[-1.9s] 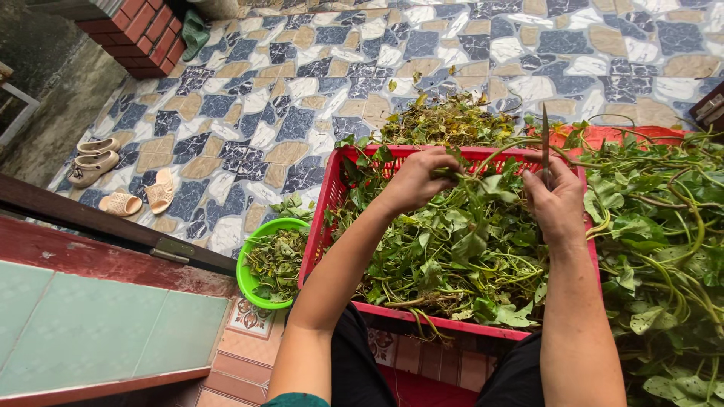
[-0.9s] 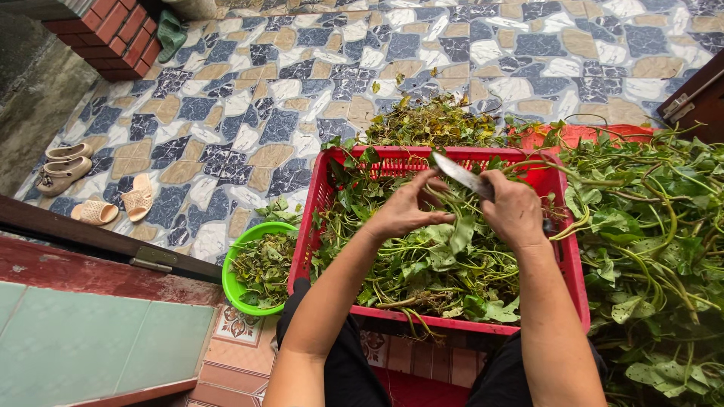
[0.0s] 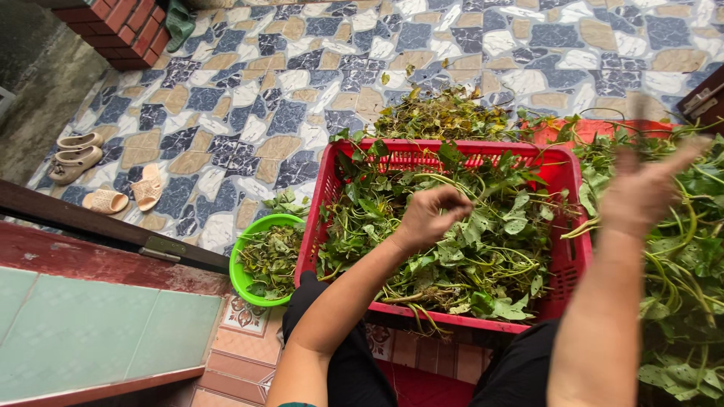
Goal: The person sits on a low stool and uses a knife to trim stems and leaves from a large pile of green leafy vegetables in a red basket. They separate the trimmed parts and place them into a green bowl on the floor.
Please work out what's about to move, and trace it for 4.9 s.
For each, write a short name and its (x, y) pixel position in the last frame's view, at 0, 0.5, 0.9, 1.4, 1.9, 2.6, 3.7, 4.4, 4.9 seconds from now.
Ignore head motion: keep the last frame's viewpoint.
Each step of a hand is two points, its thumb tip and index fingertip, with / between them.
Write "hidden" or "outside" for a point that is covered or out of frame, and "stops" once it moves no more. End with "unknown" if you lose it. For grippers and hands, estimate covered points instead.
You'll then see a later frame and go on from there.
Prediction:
kitchen knife with black handle: (637, 141) (530, 170) (588, 154) (532, 156) (649, 150) (619, 158) (542, 170) (481, 172) hidden
leafy green vine with thick stems: hidden hidden (464, 182) (522, 203) (557, 158) (528, 167) (482, 167) (470, 176) (474, 177)
left hand: (464, 206)/(464, 203) (482, 175)/(477, 158) (478, 190)/(474, 189) (507, 209)/(509, 187) (425, 174)/(423, 162) (426, 147)/(428, 137) (464, 182)/(464, 183) (463, 184)/(465, 177) (467, 185)/(468, 177)
right hand: (605, 148)/(629, 152) (541, 179)/(541, 172) (576, 162)/(603, 139) (528, 164)/(534, 160) (609, 147)/(613, 155) (589, 149)/(589, 155) (527, 169)/(524, 154) (486, 177)/(499, 166) (616, 159)/(620, 156)

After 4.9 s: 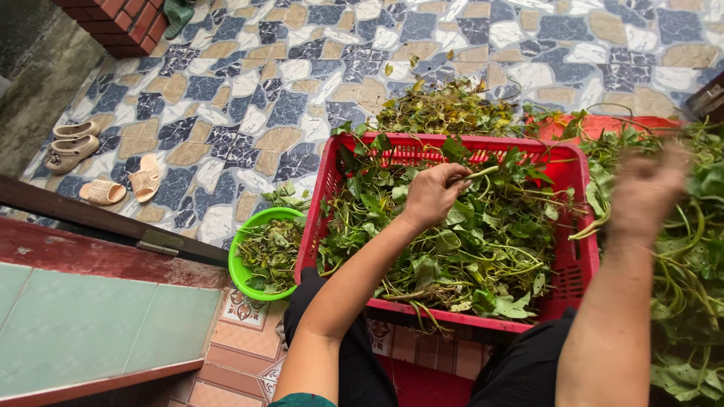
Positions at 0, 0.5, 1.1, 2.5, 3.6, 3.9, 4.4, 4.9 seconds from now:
kitchen knife with black handle: hidden hidden hidden (506, 170) (534, 166) (514, 158) (479, 165) (718, 156)
leafy green vine with thick stems: (477, 175) (614, 131) hidden hidden hidden hidden hidden hidden
thin leafy green vine: hidden hidden (449, 202) (453, 172) (455, 180) (466, 157) (473, 178) (471, 185)
left hand: (470, 183)/(472, 176) (461, 191)/(460, 181) (453, 193)/(453, 191) (454, 158)/(453, 156) (456, 183)/(458, 182) (453, 145)/(458, 137) (466, 176)/(470, 163) (458, 180)/(465, 175)
right hand: (623, 159)/(627, 156) (639, 161)/(642, 171) (548, 161)/(580, 132) (511, 171)/(501, 154) (532, 161)/(531, 143) (522, 169)/(514, 143) (488, 179)/(491, 155) (688, 156)/(686, 164)

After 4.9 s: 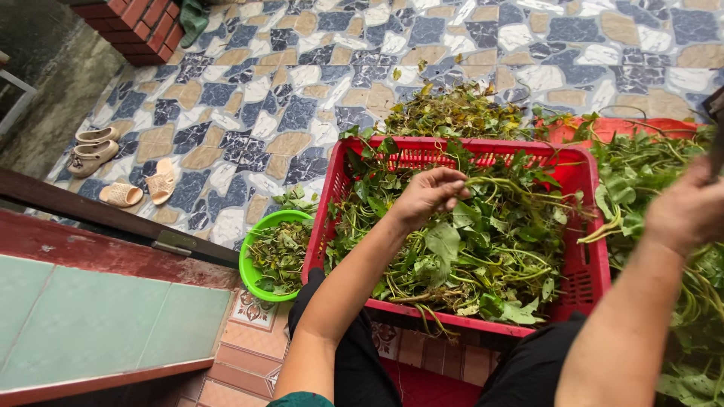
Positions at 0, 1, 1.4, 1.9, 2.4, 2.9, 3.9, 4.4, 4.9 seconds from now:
kitchen knife with black handle: (716, 153) (499, 178) (493, 174) (460, 175) (468, 184) (475, 193) (578, 159) (509, 163) (489, 173)
thin leafy green vine: (469, 187) (467, 179) (461, 177) (464, 184) (425, 186) (415, 178) hidden hidden hidden
left hand: (456, 182)/(463, 177) (447, 176)/(453, 174) (436, 166)/(444, 167) (449, 177)/(455, 176) (435, 159)/(445, 160) (407, 148)/(415, 146) (451, 204)/(453, 202) (467, 186)/(475, 175) (462, 189)/(470, 169)
right hand: (685, 153)/(685, 162) (494, 183)/(492, 173) (491, 179)/(493, 160) (472, 188)/(472, 182) (602, 158)/(636, 150) (466, 200)/(460, 193) (565, 161)/(555, 163) (506, 175)/(510, 165) (491, 194)/(494, 189)

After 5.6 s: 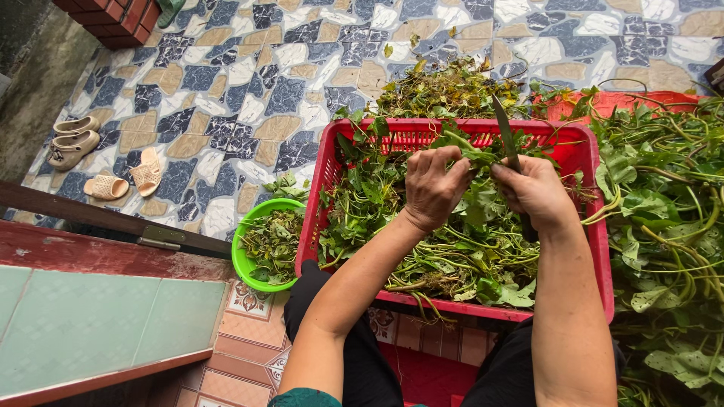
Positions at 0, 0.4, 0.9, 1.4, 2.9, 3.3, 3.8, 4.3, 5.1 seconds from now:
kitchen knife with black handle: (510, 153) (514, 163) (515, 163) hidden (532, 144) (508, 142) (527, 152) (539, 151) (556, 146)
leafy green sprig bunch: (477, 170) (474, 158) (470, 152) (654, 120) hidden hidden hidden hidden hidden
long leafy green vine: hidden hidden hidden hidden (466, 143) (541, 66) (478, 179) (497, 167) (474, 110)
left hand: (472, 171)/(467, 161) (473, 166)/(464, 150) (477, 170)/(472, 157) (452, 154)/(458, 152) (437, 174)/(436, 164) (481, 116)/(476, 109) (435, 198)/(437, 173) (470, 187)/(465, 153) (428, 144)/(433, 137)
right hand: (495, 168)/(499, 177) (500, 169)/(504, 180) (499, 169)/(506, 182) (683, 143)/(698, 138) (511, 163)/(510, 156) (490, 169)/(496, 171) (515, 171)/(512, 181) (519, 173)/(517, 181) (586, 141)/(537, 120)

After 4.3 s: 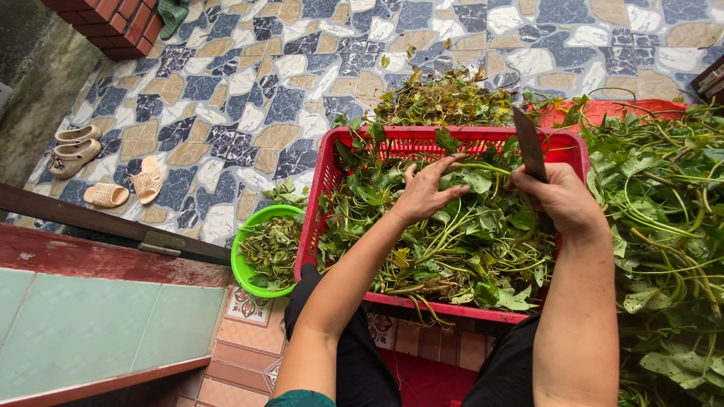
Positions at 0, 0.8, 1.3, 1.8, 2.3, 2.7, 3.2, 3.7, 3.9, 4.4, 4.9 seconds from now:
kitchen knife with black handle: (533, 156) (548, 151) (536, 153) (488, 151) (489, 161) (490, 169) (515, 144) (570, 156) (666, 182) (631, 149) (575, 145)
long leafy green vine: (492, 172) (469, 116) (462, 138) (478, 168) (456, 159) (473, 161) (492, 150) (522, 162) (671, 129) hidden hidden
left hand: (466, 192)/(461, 158) (425, 150)/(430, 143) (429, 158)/(430, 156) (447, 181)/(452, 179) (444, 168)/(457, 171) (456, 171)/(457, 162) (483, 198)/(472, 184) (479, 198)/(477, 193) (469, 191)/(469, 186) (466, 92)/(466, 80) (437, 198)/(437, 185)
right hand: (514, 177)/(512, 185) (577, 146)/(530, 126) (528, 151)/(530, 125) (495, 158)/(510, 158) (521, 159)/(510, 150) (492, 159)/(477, 158) (520, 146)/(510, 133) (587, 136)/(582, 122) (719, 155)/(699, 154) (669, 143)/(634, 144) (591, 135)/(570, 130)

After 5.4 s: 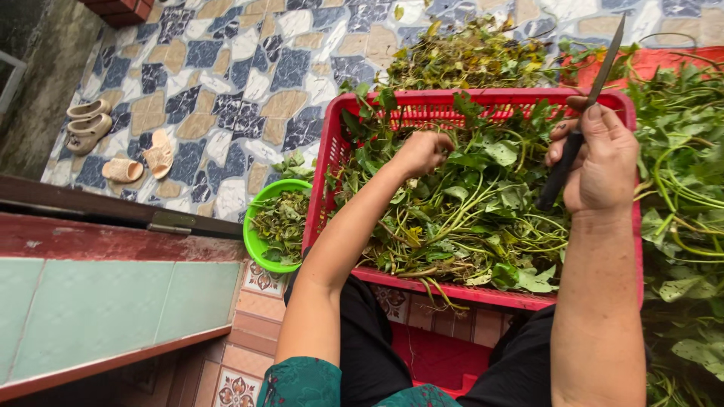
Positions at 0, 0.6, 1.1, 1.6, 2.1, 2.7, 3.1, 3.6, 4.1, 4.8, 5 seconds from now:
kitchen knife with black handle: (581, 119) (552, 124) (555, 122) (552, 123) (554, 125) (512, 136) (503, 140) (502, 143) (517, 133) (510, 148) (513, 144)
yellow wilted leaves: (412, 236) (412, 236) (412, 236) (412, 236) (412, 236) (412, 236) (433, 190) (442, 210) (457, 134) (490, 113) (471, 109)
left hand: (438, 159)/(449, 154) (423, 196)/(427, 194) (408, 177)/(416, 172) (410, 172)/(417, 171) (421, 170)/(423, 169) (440, 210)/(449, 200) (432, 195)/(440, 195) (441, 204)/(441, 202) (450, 135)/(451, 122) (479, 115)/(479, 97) (459, 108)/(456, 94)
right hand: (594, 107)/(574, 104) (556, 114)/(543, 113) (557, 116)/(545, 115) (554, 115)/(544, 113) (554, 118)/(544, 112) (511, 130)/(505, 125) (501, 136)/(496, 131) (499, 136)/(494, 131) (518, 126)/(511, 121) (481, 156)/(484, 148) (489, 155)/(492, 156)

